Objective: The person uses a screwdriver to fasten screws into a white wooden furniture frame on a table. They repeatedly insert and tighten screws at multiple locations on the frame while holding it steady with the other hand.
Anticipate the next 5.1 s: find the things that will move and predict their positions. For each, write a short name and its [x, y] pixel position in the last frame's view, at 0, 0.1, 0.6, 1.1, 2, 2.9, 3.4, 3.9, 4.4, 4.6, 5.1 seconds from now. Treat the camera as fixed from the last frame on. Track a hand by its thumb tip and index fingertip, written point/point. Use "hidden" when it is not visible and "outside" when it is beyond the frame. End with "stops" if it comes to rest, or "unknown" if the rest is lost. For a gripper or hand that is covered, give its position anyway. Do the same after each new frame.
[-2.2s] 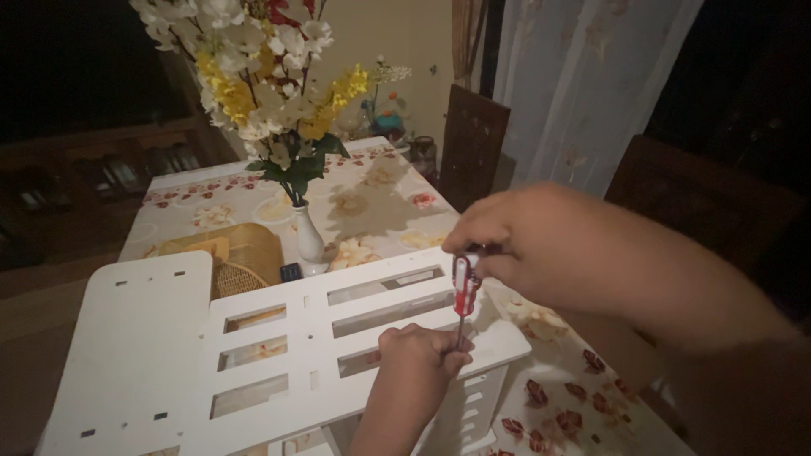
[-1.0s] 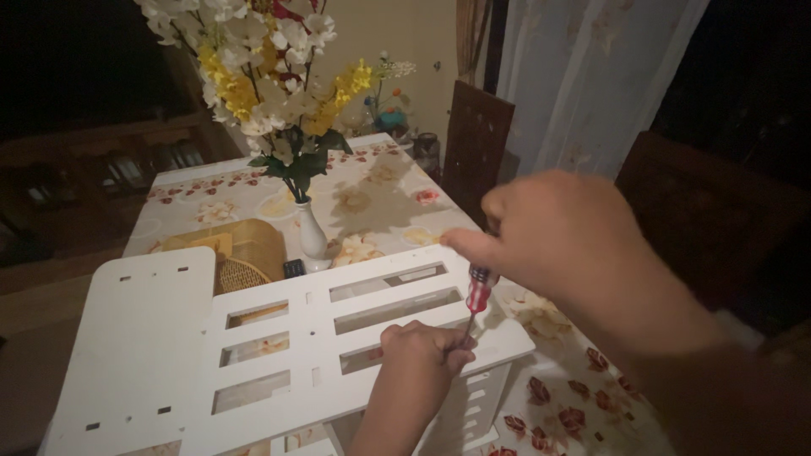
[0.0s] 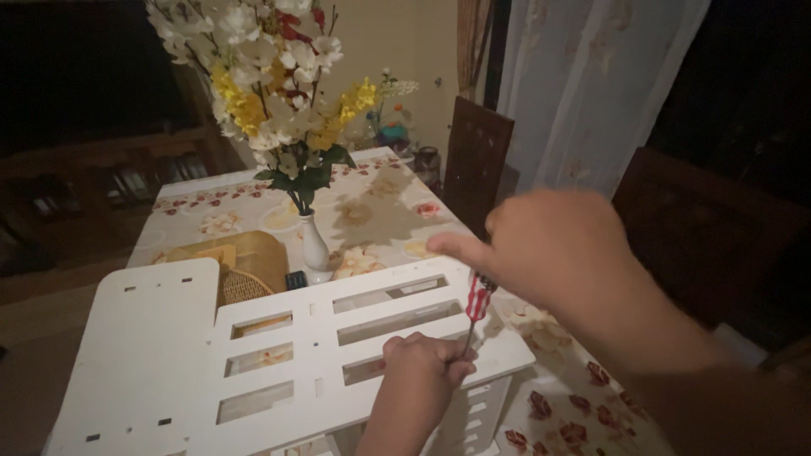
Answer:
red and white flag-patterned screwdriver: [479, 299] [478, 299] [457, 333] [385, 376] [390, 357] [550, 238] [527, 223] [503, 224] [497, 222] stops
left hand: [472, 369]/[470, 363] [473, 367]/[469, 361] [401, 363]/[404, 340] [320, 365]/[304, 344] [341, 359]/[338, 355] [383, 308]/[366, 279] [456, 296]/[451, 276] [462, 296]/[454, 276] [462, 300]/[455, 277] [462, 303]/[452, 277] [460, 305]/[447, 277]
right hand: [450, 255]/[532, 270] [449, 276]/[511, 261] [452, 364]/[462, 332] [393, 398]/[391, 381] [387, 370]/[391, 345] [573, 213]/[577, 188] [543, 197]/[545, 174] [508, 200]/[510, 178] [503, 198]/[504, 173] [502, 200]/[499, 177] [502, 200]/[498, 177]

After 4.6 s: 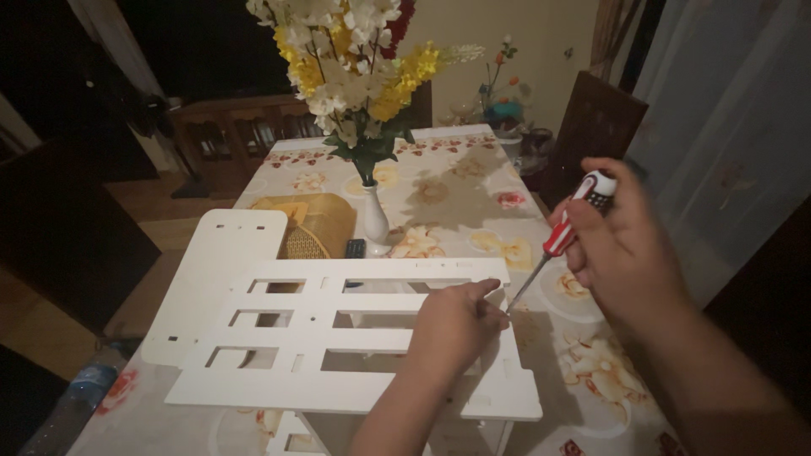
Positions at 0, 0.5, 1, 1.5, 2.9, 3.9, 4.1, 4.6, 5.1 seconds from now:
red and white flag-patterned screwdriver: [561, 237] [561, 235] [561, 240] [565, 234] [529, 242] [522, 245] [529, 247] [531, 248] [536, 248]
left hand: [500, 319]/[498, 286] [498, 321]/[492, 284] [509, 321]/[503, 311] [503, 322]/[500, 312] [491, 316]/[502, 311] [513, 313]/[507, 300] stops
right hand: [578, 205]/[584, 173] [578, 206]/[584, 173] [575, 207]/[579, 175] [582, 202]/[586, 167] [527, 222]/[525, 177] [513, 256]/[495, 193] [528, 233]/[499, 200] [502, 230]/[526, 181] [524, 216]/[562, 216]

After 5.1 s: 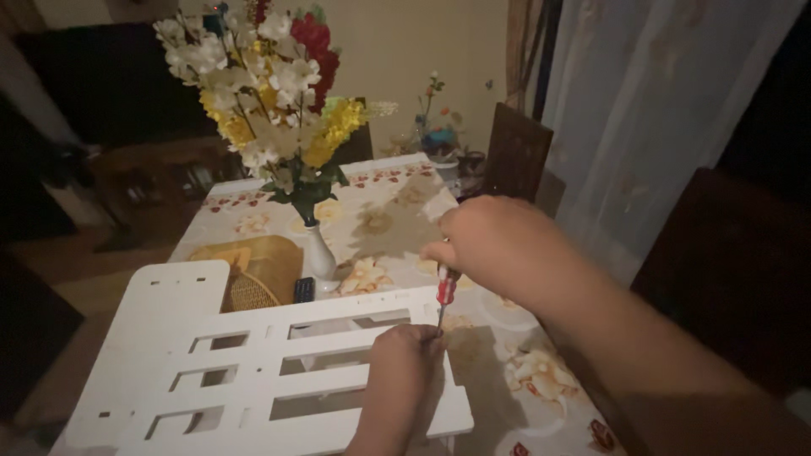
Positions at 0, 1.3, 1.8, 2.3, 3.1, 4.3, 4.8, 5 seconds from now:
red and white flag-patterned screwdriver: [446, 284] [433, 289] [434, 288] [437, 289] [433, 289] [433, 294] [438, 290] [431, 290]
right hand: [432, 258]/[466, 253] [444, 279]/[421, 249] [407, 248]/[481, 259] [416, 255]/[463, 245] [409, 251]/[464, 250] [437, 281]/[412, 252] [416, 253]/[484, 264] [429, 281]/[401, 252]

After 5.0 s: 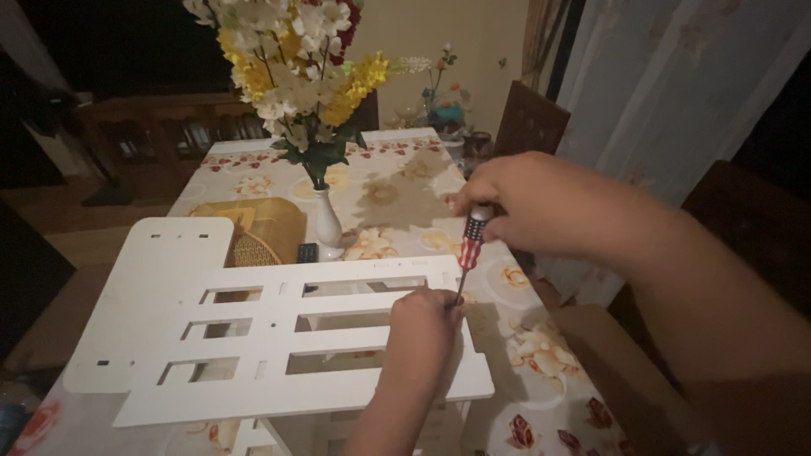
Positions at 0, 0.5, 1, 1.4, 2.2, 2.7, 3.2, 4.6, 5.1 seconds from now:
right hand: [470, 240]/[440, 210] [440, 199]/[499, 222] [457, 207]/[497, 216] [454, 252]/[436, 210] [453, 207]/[479, 202] [454, 219]/[483, 202] [487, 224]/[461, 197] [450, 204]/[521, 213] [462, 212]/[494, 203]

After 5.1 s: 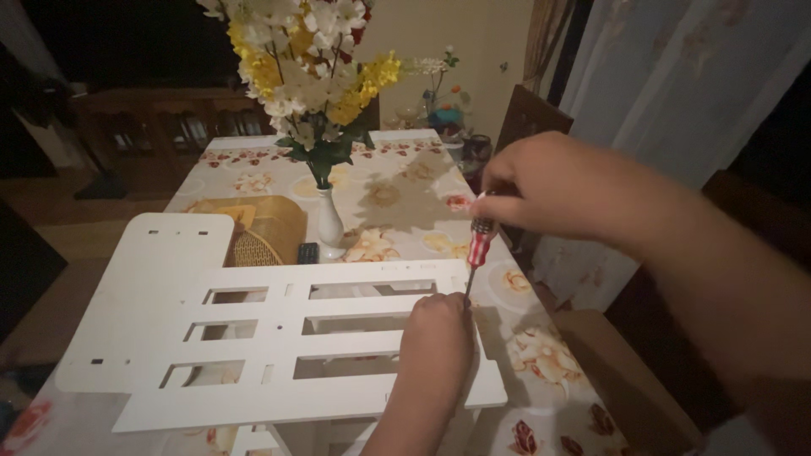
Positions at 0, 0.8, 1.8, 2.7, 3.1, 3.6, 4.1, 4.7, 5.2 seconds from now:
red and white flag-patterned screwdriver: [479, 246] [480, 248] [485, 246] [481, 256] [466, 259] [476, 256] [478, 246] [472, 250] [471, 251]
right hand: [481, 216]/[512, 206] [469, 219]/[515, 214] [451, 199]/[515, 200] [452, 205]/[466, 201] [429, 214]/[475, 207] [468, 237]/[492, 233] [461, 260]/[454, 213] [448, 209]/[497, 220] [451, 225]/[466, 206]

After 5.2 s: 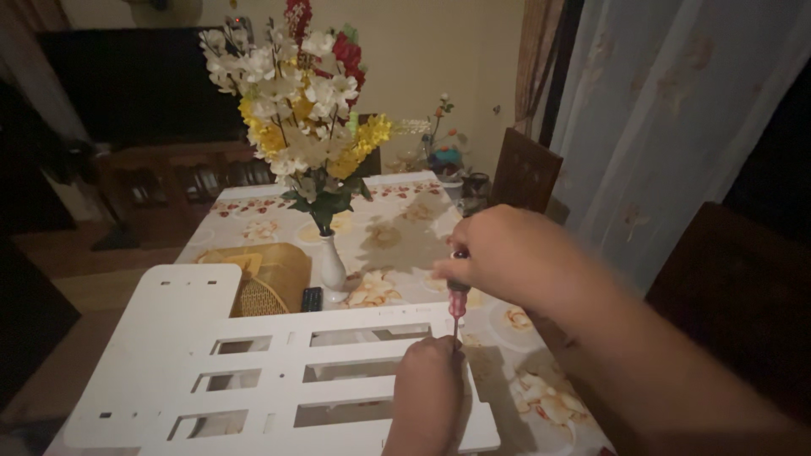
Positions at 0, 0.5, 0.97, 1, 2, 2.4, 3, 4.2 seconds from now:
left hand: [458, 355]/[457, 359] [458, 353]/[455, 357] [455, 350]/[455, 354] [455, 350]/[454, 354] [459, 354]/[455, 354] [458, 355]/[454, 343] [460, 353]/[455, 357] [459, 352]/[457, 351]
right hand: [437, 275]/[452, 255] [446, 301]/[423, 259] [435, 242]/[494, 264] [433, 245]/[498, 265] [439, 266]/[464, 221] [445, 280]/[452, 254] [463, 296]/[442, 260] [429, 261]/[497, 270]

